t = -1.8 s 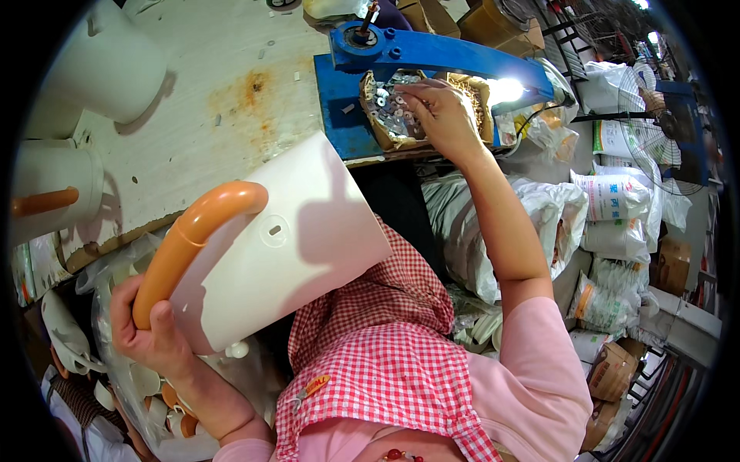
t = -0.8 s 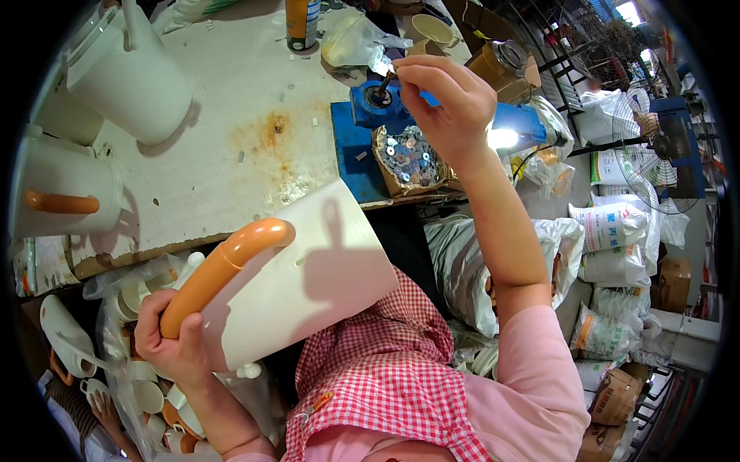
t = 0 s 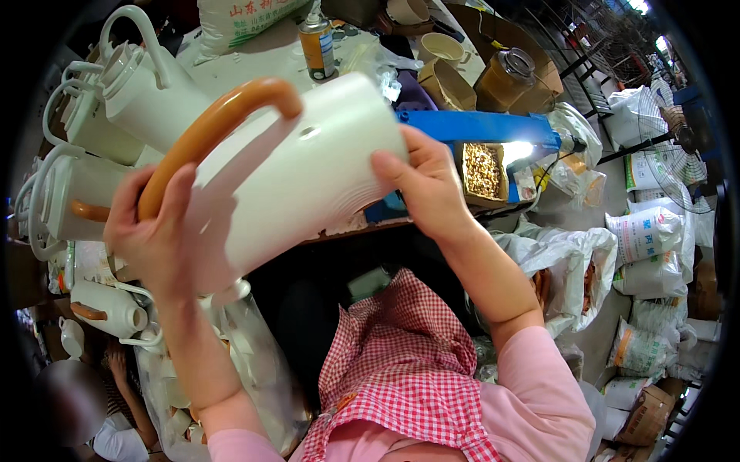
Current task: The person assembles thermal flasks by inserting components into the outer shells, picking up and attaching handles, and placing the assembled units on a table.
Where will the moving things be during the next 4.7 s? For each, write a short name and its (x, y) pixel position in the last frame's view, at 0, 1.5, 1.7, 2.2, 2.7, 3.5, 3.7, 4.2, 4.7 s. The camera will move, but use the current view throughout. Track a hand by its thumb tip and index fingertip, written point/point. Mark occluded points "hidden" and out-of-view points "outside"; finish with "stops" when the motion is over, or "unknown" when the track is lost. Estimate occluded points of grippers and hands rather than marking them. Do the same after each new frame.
white flask shell with orange side handle: (283, 182) (314, 160) (320, 158) (323, 156) (320, 153) (338, 150) (278, 155) (372, 301) (427, 320)
left hand: (185, 171)/(166, 175) (367, 70)/(348, 76) (367, 75)/(348, 78) (361, 75)/(343, 79) (365, 79)/(345, 78) (340, 84)/(332, 85) (298, 64)/(300, 64) (326, 291)/(319, 270) (382, 348)/(378, 311)
right hand: (375, 158)/(361, 142) (413, 115)/(392, 114) (407, 115)/(389, 113) (409, 116)/(385, 113) (410, 116)/(387, 109) (402, 126)/(386, 124) (386, 120)/(382, 112) (521, 377)/(535, 382) (570, 346)/(587, 347)

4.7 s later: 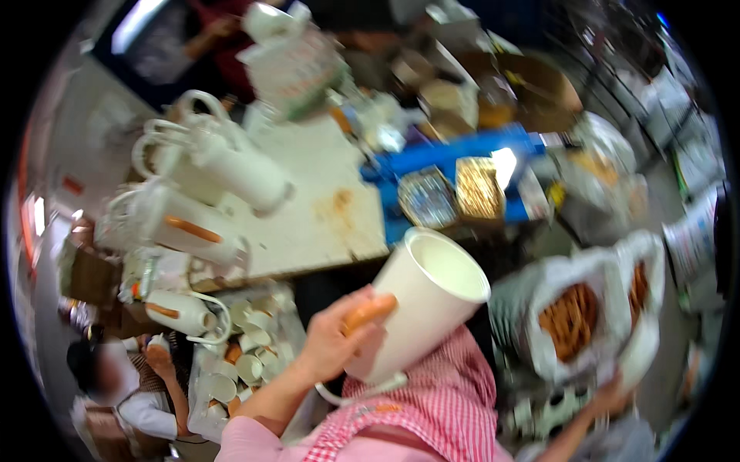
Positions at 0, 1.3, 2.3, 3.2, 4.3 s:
white flask shell with orange side handle: (413, 310) (324, 317) (176, 254) (195, 250) (195, 250)
white flask shell with white carrying loop: (240, 167) (240, 167) (251, 155) (404, 352) (413, 346)
white plastic flask base: (638, 352) (398, 246) hidden hidden hidden
left hand: (373, 329)/(374, 302) (291, 347)/(278, 320) (234, 246)/(236, 234) (335, 333)/(323, 303) (313, 324)/(313, 308)
right hand: (610, 361)/(630, 359) (545, 229)/(529, 222) (230, 116)/(247, 102) (332, 295)/(342, 291) (466, 181)/(470, 176)

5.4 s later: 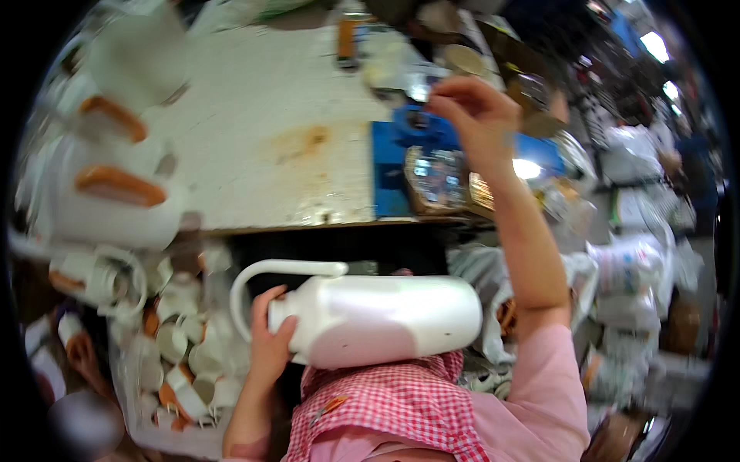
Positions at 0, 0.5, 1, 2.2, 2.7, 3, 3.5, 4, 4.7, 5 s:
white flask shell with white carrying loop: (382, 320) (377, 338) (334, 324) (356, 338) (329, 319) (322, 314) (329, 286) (293, 236) (438, 138) (459, 139)
small brass rivet: (427, 105) (441, 110) (450, 105) (450, 105) (450, 105) (450, 105) hidden hidden hidden hidden
small silver washer: hidden hidden (465, 186) hidden (469, 154) (468, 163) (440, 102) (439, 105) hidden hidden
left hand: (297, 319)/(286, 289) (322, 315)/(302, 289) (212, 320)/(218, 308) (308, 315)/(291, 285) (203, 333)/(204, 310) (194, 322)/(194, 298) (174, 310)/(194, 292) (157, 305)/(170, 276) (282, 96)/(299, 99) (328, 95)/(339, 97)
right hand: (443, 102)/(444, 91) (473, 101)/(468, 93) (470, 186)/(467, 183) (479, 185)/(480, 178) (474, 155)/(478, 152) (472, 166)/(474, 160) (450, 108)/(453, 101) (462, 127)/(462, 125) (527, 160)/(529, 146) (543, 171)/(545, 157)

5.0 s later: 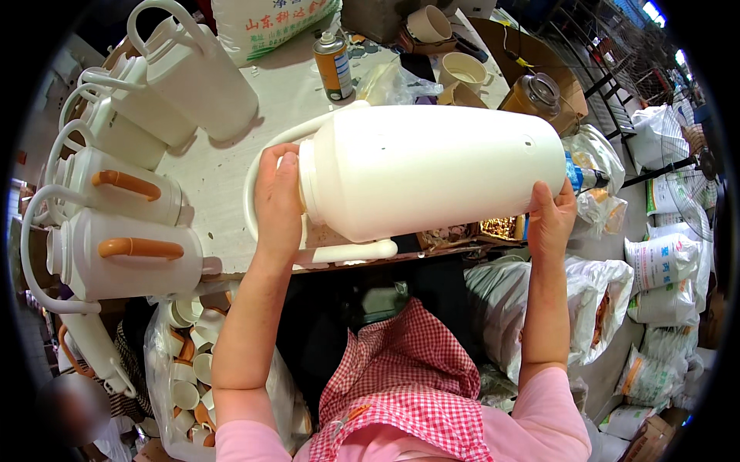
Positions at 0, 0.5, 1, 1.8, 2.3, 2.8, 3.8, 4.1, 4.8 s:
white flask shell with white carrying loop: (434, 169) (439, 172) (456, 164) (378, 141) (443, 161) (430, 182) (422, 192) (425, 196) (420, 192)
orange plastic handle: hidden hidden hidden (553, 300) (577, 308) (459, 111) (470, 110) stops
left hand: (291, 153)/(307, 149) (303, 150)/(324, 151) (377, 148)/(370, 110) (312, 124)/(304, 92) (366, 153)/(359, 109) (424, 172)/(387, 124) (422, 165)/(389, 120) stops
right hand: (540, 183)/(543, 165) (545, 179)/(544, 162) (524, 179)/(537, 173) (546, 313)/(553, 309) (571, 296)/(579, 282) (417, 112)/(435, 111) (428, 92)/(448, 110) (419, 87)/(442, 118) (433, 91)/(454, 119)

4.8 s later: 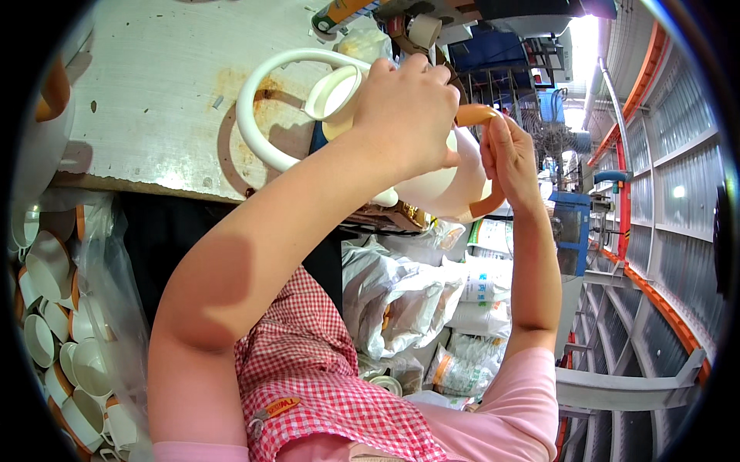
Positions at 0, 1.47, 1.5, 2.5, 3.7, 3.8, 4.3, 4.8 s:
white flask shell with white carrying loop: (422, 162) (441, 165) (441, 166) (229, 116) (242, 177) (243, 176) (251, 182) (248, 185)
orange plastic handle: (499, 136) (483, 127) (483, 128) hidden (156, 79) (154, 80) (166, 88) (161, 90)
left hand: (445, 144)/(438, 100) (422, 147)/(431, 102) (425, 145)/(436, 102) unknown
right hand: (496, 113)/(478, 131) (541, 157)/(542, 159) (528, 164)/(527, 167) (399, 187)/(397, 185) (445, 113)/(446, 105) (447, 114)/(449, 106) (453, 112)/(454, 107) (445, 113)/(442, 107)

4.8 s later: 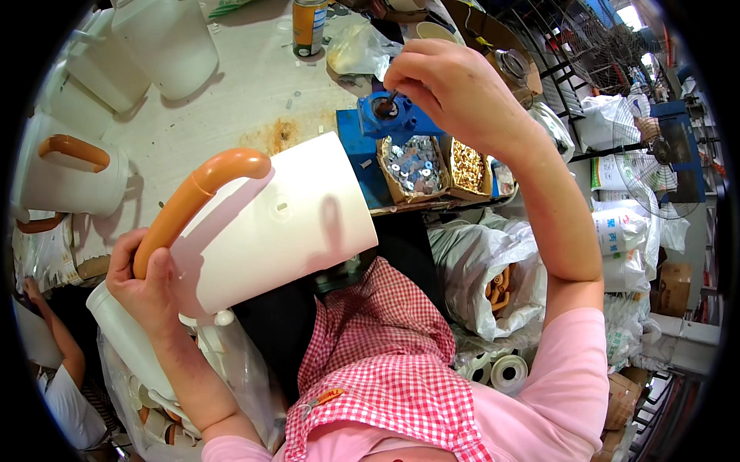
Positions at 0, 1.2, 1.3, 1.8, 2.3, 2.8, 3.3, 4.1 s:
white flask shell with white carrying loop: (275, 225) (265, 230) (269, 231) (258, 221) (341, 123) (356, 107) (335, 134) (349, 134)
orange plastic handle: (185, 199) (181, 197) (185, 198) (175, 191) (280, 41) (298, 34) (288, 23) (324, 36)
small silver washer: hidden (417, 122) (411, 86) (393, 86) hidden hidden hidden hidden
left hand: (157, 243)/(149, 229) (157, 253)/(146, 241) (161, 251)/(149, 239) (153, 239)/(144, 233) (237, 71)/(207, 69) (248, 53)/(229, 49) (373, 36)/(343, 30) (375, 53)/(341, 53)
right hand: (406, 84)/(399, 80) (421, 136)/(421, 128) (423, 99)/(423, 93) (413, 100)/(422, 103) (430, 125)/(406, 107) (434, 110)/(411, 98) (416, 100)/(391, 92) (408, 99)/(386, 90)

